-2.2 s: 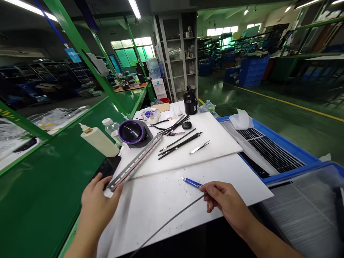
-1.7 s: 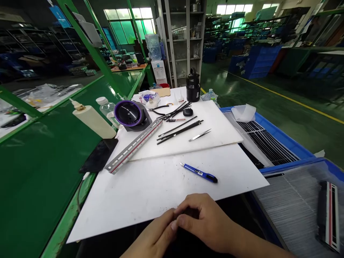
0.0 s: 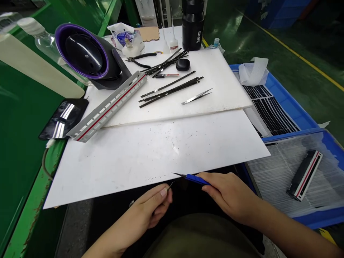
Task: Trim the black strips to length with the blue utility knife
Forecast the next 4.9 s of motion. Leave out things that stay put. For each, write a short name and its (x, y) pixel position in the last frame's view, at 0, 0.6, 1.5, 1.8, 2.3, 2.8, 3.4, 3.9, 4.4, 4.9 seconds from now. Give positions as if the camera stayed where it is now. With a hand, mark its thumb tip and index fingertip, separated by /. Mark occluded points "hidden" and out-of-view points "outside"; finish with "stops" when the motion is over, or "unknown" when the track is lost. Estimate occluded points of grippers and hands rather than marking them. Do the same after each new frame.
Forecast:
blue utility knife: (199, 180) (192, 176) (197, 172) (198, 172) (200, 173) (200, 172) (201, 172) (201, 173) (201, 170) (195, 174)
thin black strip: (168, 188) (155, 212) (169, 182) (169, 181) (169, 181) (170, 180) (169, 181) (169, 181) (168, 183) (163, 194)
left hand: (167, 188)/(170, 205) (169, 180)/(167, 197) (170, 181)/(164, 201) (170, 181)/(164, 201) (171, 180)/(165, 200) (171, 181)/(165, 201) (171, 181)/(164, 201) (171, 180)/(164, 200) (171, 183)/(168, 202) (167, 181)/(168, 201)
right hand: (204, 187)/(194, 184) (212, 189)/(188, 173) (209, 191)/(185, 175) (209, 191)/(185, 175) (208, 191)/(186, 176) (208, 190)/(185, 175) (207, 191)/(186, 175) (208, 192)/(185, 176) (207, 187)/(188, 169) (204, 203)/(187, 174)

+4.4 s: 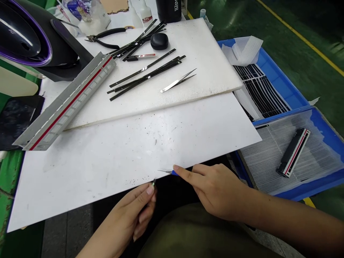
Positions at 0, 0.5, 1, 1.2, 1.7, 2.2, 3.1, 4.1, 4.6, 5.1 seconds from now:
blue utility knife: (180, 174) (175, 177) (168, 187) (163, 192) (159, 189) (157, 187) (156, 190) (161, 178) (195, 124) (184, 129)
thin black strip: (153, 185) (146, 198) (142, 220) (142, 221) (142, 222) (141, 220) (133, 238) (118, 246) (126, 237) (135, 226)
left hand: (155, 185)/(155, 204) (149, 184)/(154, 203) (154, 183)/(155, 203) (153, 183)/(155, 205) (153, 183)/(154, 205) (148, 185)/(151, 208) (144, 186)/(147, 203) (126, 209)/(131, 234) unknown
right hand: (196, 183)/(173, 167) (194, 200)/(174, 171) (180, 214)/(167, 178) (175, 224)/(162, 182) (177, 228)/(160, 183) (177, 221)/(160, 184) (176, 223)/(159, 185) (185, 200)/(161, 171) (202, 133)/(193, 116) (192, 133)/(185, 122)

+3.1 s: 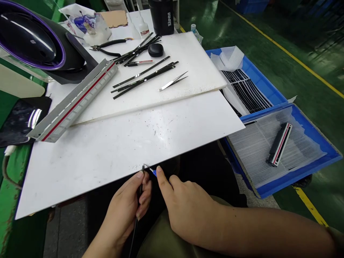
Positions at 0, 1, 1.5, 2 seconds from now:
blue utility knife: (156, 173) (160, 158) (187, 115) (178, 119)
thin black strip: (137, 211) (125, 211) (132, 200) (140, 189)
left hand: (145, 169)/(148, 185) (131, 182)/(136, 204) unknown
right hand: (174, 201)/(158, 169) (181, 177)/(160, 152) (194, 122)/(186, 109) (185, 122)/(178, 113)

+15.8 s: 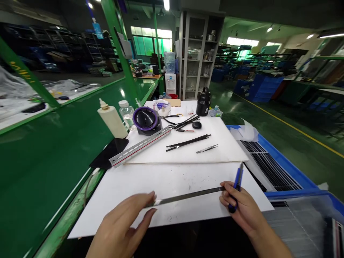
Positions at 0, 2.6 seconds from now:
blue utility knife: (236, 186) (223, 209)
thin black strip: (188, 196) (204, 255)
right hand: (225, 184)/(222, 185) (214, 223)/(212, 230)

